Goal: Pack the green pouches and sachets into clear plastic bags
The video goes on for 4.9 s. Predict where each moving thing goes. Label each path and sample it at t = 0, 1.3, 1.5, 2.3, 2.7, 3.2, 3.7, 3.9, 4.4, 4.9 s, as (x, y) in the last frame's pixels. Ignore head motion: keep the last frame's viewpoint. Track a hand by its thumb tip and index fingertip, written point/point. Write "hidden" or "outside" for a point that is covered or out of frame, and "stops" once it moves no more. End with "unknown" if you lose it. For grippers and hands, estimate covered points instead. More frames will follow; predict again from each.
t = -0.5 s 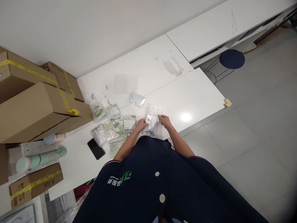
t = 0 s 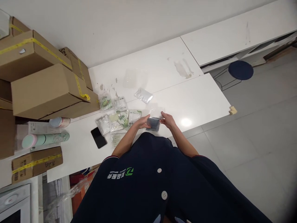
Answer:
clear bag with foil pouch inside: (154, 123) (149, 127) (148, 121) (146, 118) stops
silver-backed green pouch: (144, 95) (144, 95) (144, 95) (143, 94) (167, 102) (191, 106) (163, 95) (153, 94) (145, 102) (145, 102)
clear plastic bag: (135, 79) (135, 79) (135, 79) (135, 79) (135, 79) (144, 68) (143, 90) (146, 86) stops
left hand: (151, 114)/(152, 118) (149, 123)/(148, 121) (147, 117)/(147, 117) (142, 96)/(143, 98) (149, 89)/(148, 88) (156, 84)/(158, 85) (148, 110)/(150, 111) (141, 110)/(145, 110) (139, 111)/(141, 110) (138, 109)/(140, 108)
right hand: (161, 111)/(161, 115) (151, 120)/(151, 121) (153, 114)/(155, 110) (144, 100)/(149, 94) (168, 105)/(170, 106) (187, 111)/(189, 113) (170, 98)/(170, 97) (160, 96)/(159, 93) (150, 100)/(147, 97) (149, 99)/(147, 96)

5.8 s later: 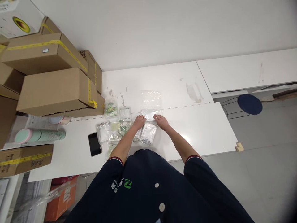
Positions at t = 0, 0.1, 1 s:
silver-backed green pouch: (150, 115) (149, 115) (146, 110)
left hand: (143, 121)/(146, 121) (143, 121)/(145, 122) (139, 120)/(143, 113)
right hand: (158, 122)/(154, 117) (158, 121)/(154, 118) (151, 109)/(149, 103)

